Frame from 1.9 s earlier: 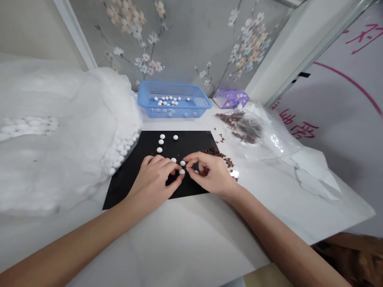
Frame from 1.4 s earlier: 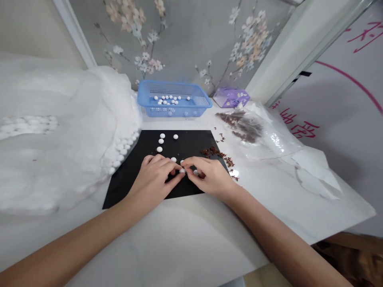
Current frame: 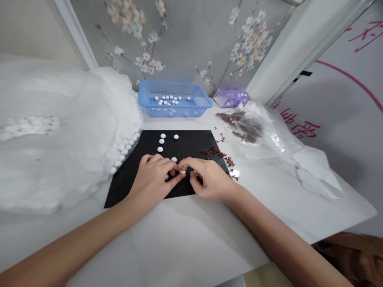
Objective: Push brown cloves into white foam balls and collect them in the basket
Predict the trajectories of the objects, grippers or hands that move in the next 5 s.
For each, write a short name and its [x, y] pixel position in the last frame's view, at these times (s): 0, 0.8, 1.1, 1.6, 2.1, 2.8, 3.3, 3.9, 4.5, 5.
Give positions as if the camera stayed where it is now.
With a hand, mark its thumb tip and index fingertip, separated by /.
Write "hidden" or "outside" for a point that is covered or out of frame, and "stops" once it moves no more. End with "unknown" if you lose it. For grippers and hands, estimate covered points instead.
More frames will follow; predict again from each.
white foam ball: [183, 172] [190, 170] stops
white foam ball: [162, 141] [162, 141] [162, 141] [162, 141] [159, 146] [175, 147] [182, 151] [178, 152] [177, 156] [175, 153]
left hand: [184, 173]/[175, 178] [161, 158]/[166, 150] [163, 158]/[164, 153] [166, 154]/[172, 145] [158, 148]/[159, 144] [168, 152]/[167, 139] [175, 161]/[181, 155] [173, 160]/[181, 155] [173, 157]/[177, 158] [175, 160]/[176, 159]
right hand: [196, 178]/[180, 173] [215, 160]/[210, 160] [212, 160]/[209, 162] [210, 162]/[205, 164] [209, 162]/[205, 166] [209, 158]/[207, 161] [192, 159]/[193, 160] [191, 157]/[194, 160] [188, 159]/[191, 164] [196, 152]/[197, 156]

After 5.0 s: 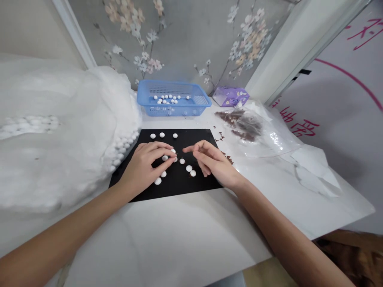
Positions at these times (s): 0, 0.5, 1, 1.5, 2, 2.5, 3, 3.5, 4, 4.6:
white foam ball: [173, 151] [183, 175] [181, 169] [180, 168] [180, 169] [179, 168] [179, 168] [175, 169] [173, 169] [182, 170]
white foam ball: [175, 136] [175, 136] [175, 136] [175, 136] [175, 136] [175, 136] [175, 136] [175, 136] [166, 134] hidden
left hand: [173, 158]/[175, 158] [183, 179]/[186, 175] [179, 171]/[180, 163] [177, 171]/[175, 167] [178, 171]/[175, 169] [177, 170]/[174, 169] [177, 171]/[180, 163] [174, 171]/[179, 169] [179, 173]/[180, 171] [180, 174]/[183, 171]
right hand: [194, 150]/[195, 155] [192, 158]/[189, 160] [186, 163]/[183, 164] [185, 165]/[183, 167] [187, 170]/[184, 170] [186, 171]/[183, 172] [194, 153]/[191, 152] [173, 138]/[175, 141] [167, 133]/[169, 135] [195, 152]/[196, 153]

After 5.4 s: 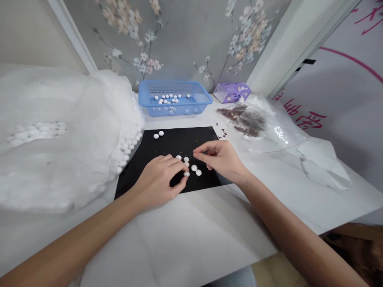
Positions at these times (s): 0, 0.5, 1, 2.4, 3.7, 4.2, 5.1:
white foam ball: [187, 174] [183, 168] [183, 167] stops
left hand: [185, 176]/[187, 175] [181, 170]/[183, 169] [181, 169]/[181, 166] [183, 169]/[178, 168] stops
right hand: [194, 154]/[194, 156] [192, 158]/[191, 158] [192, 167]/[192, 165] [197, 175]/[196, 175] [198, 172]/[194, 167] [199, 176]/[198, 176] [199, 170]/[195, 168]

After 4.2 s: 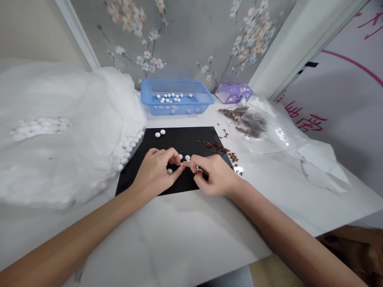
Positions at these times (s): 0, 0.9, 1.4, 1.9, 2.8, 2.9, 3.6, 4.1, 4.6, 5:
white foam ball: [183, 164] [183, 163] [182, 164] [182, 164] [178, 164] [178, 162] [176, 151] [177, 149] stops
left hand: [182, 166]/[179, 165] [183, 166]/[179, 165] [183, 165]/[178, 166] [181, 165]/[183, 165] [177, 164]/[178, 166] [175, 164]/[179, 165] [178, 157]/[174, 148] [182, 153]/[175, 148] [178, 151]/[173, 146] [180, 151]/[174, 144]
right hand: [200, 175]/[199, 175] [200, 169]/[197, 167] [199, 173]/[193, 169] [208, 151]/[204, 145] [157, 130]/[156, 128] [161, 132]/[161, 130] [202, 137]/[199, 137] [209, 140]/[205, 142] [212, 145]/[207, 143] [200, 150]/[197, 153]

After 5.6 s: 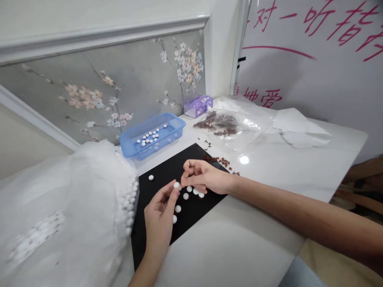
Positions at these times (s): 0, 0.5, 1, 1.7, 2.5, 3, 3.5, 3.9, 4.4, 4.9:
white foam ball: [177, 185] [177, 186] [178, 187] [178, 187] [167, 192] [168, 196] stops
left hand: [178, 189]/[174, 182] [177, 191]/[174, 182] [179, 192]/[176, 182] [181, 191]/[178, 184] [168, 194]/[169, 188] [164, 193]/[167, 185] [152, 183]/[157, 176] [155, 183]/[155, 181] [155, 183]/[149, 176] [154, 183]/[148, 173]
right hand: [182, 183]/[188, 172] [183, 185]/[191, 175] [184, 188]/[195, 178] [183, 188]/[193, 179] [189, 188]/[186, 186] [187, 182]/[185, 184] [187, 185]/[186, 186] stops

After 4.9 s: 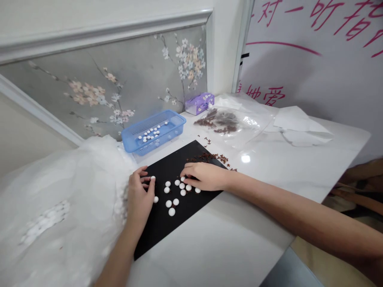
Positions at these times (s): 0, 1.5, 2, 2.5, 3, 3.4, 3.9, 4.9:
white foam ball: [176, 202] [168, 204] hidden hidden hidden hidden hidden hidden
white foam ball: [168, 203] [159, 203] [156, 203] hidden hidden hidden hidden hidden
left hand: [153, 178]/[147, 168] [146, 186]/[146, 183] stops
right hand: [185, 181]/[181, 182] [159, 211]/[162, 201] [154, 210]/[152, 192] [152, 195]/[159, 190] [145, 138]/[154, 146] [135, 125]/[145, 125] [161, 170]/[168, 161] [151, 163]/[153, 160]

